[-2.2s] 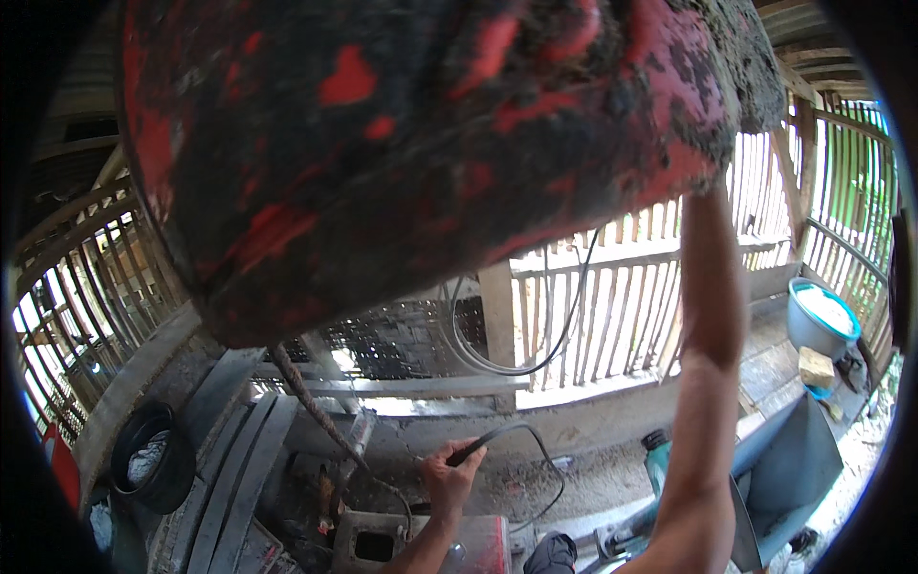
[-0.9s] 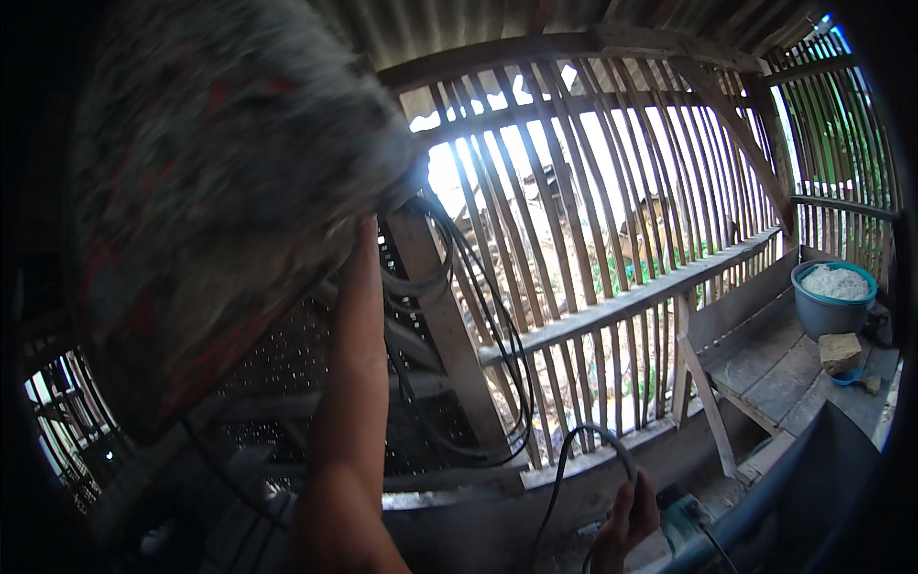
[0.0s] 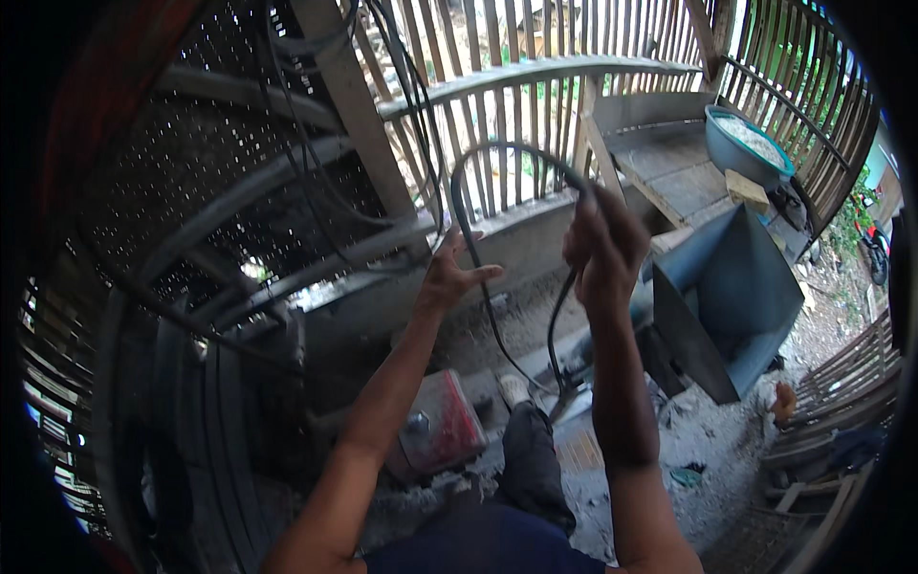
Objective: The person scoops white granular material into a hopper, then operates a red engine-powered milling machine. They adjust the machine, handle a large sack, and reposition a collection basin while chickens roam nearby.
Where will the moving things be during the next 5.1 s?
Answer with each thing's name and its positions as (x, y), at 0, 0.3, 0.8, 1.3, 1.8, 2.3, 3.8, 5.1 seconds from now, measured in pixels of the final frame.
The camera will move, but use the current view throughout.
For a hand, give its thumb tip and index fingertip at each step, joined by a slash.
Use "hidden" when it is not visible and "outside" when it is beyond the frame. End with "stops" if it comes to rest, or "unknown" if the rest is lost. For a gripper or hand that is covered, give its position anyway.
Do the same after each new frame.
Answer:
black rubber drive belt: (466, 230) (460, 181) (450, 162) (462, 163) (483, 187) (491, 176) (481, 305) (509, 354)
left hand: (488, 257)/(463, 216) (448, 294)/(448, 287) (405, 301)/(402, 295) (370, 266)/(365, 258) (367, 259)/(364, 254) (389, 229)/(384, 216) (406, 337)/(405, 331) (384, 400)/(384, 397)
right hand: (588, 207)/(577, 185) (697, 115)/(674, 95) (680, 89)/(667, 72) (611, 180)/(612, 181) (587, 220)/(591, 215) (604, 197)/(608, 197) (527, 266)/(527, 259) (408, 388)/(404, 384)

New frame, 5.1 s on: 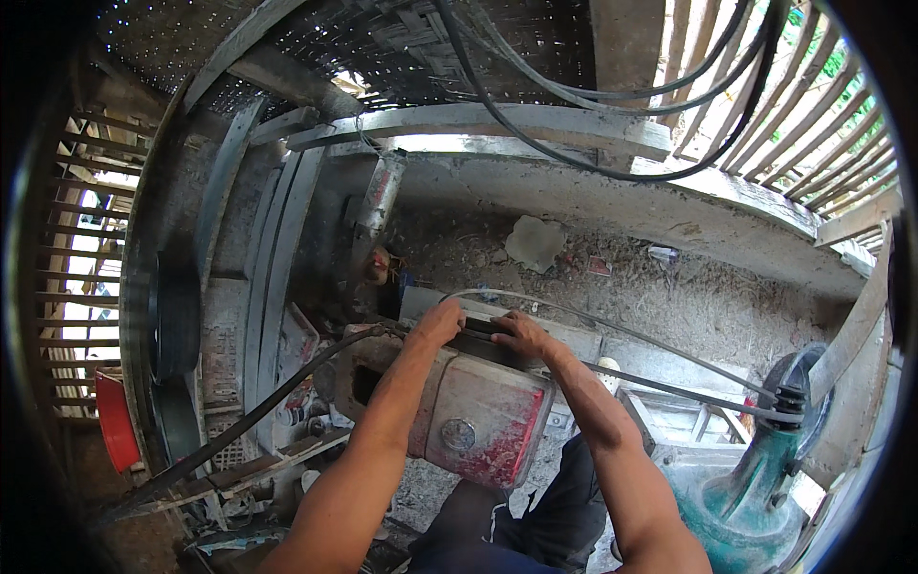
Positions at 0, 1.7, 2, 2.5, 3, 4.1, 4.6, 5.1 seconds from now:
black rubber drive belt: (631, 377) (648, 392) (693, 390) (633, 367) (624, 390) (667, 373) stops
left hand: (455, 329)/(458, 324) (379, 463)/(374, 455) (344, 437)/(337, 428) (353, 396)/(336, 379) (354, 392)/(328, 374) (387, 441)/(389, 436) (426, 552)/(448, 539) outside
right hand: (492, 337)/(492, 320) (435, 323)/(449, 318) (458, 328)/(478, 325) (447, 329)/(466, 330) (422, 305)/(423, 308) (540, 572)/(544, 572) (457, 546)/(449, 507) (492, 569)/(502, 567)

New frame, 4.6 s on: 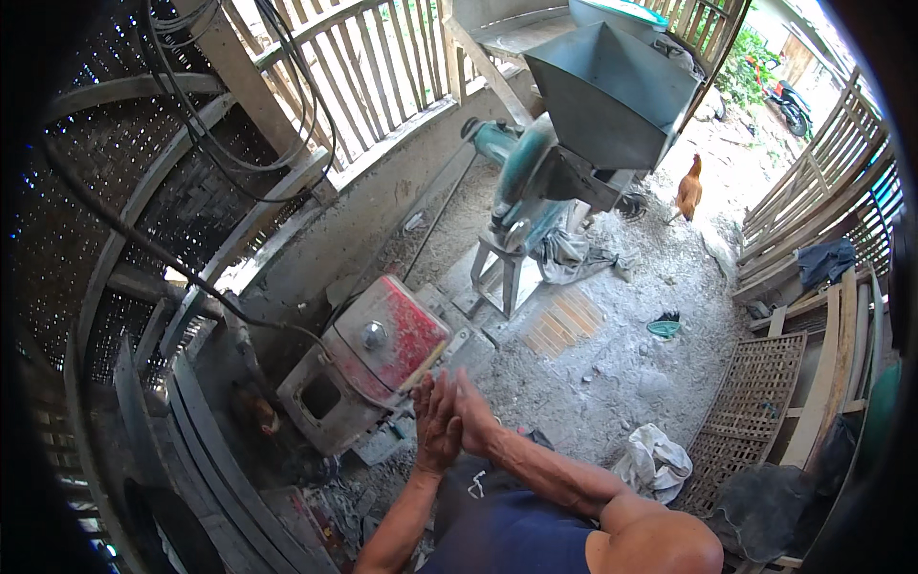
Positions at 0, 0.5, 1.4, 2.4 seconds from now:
left hand: (459, 414)/(449, 384) (538, 468)/(548, 454) (376, 442)/(376, 441) (340, 481)/(338, 481)
right hand: (457, 375)/(427, 378) (581, 432)/(586, 425) (405, 448)/(406, 441) (426, 445)/(439, 453)

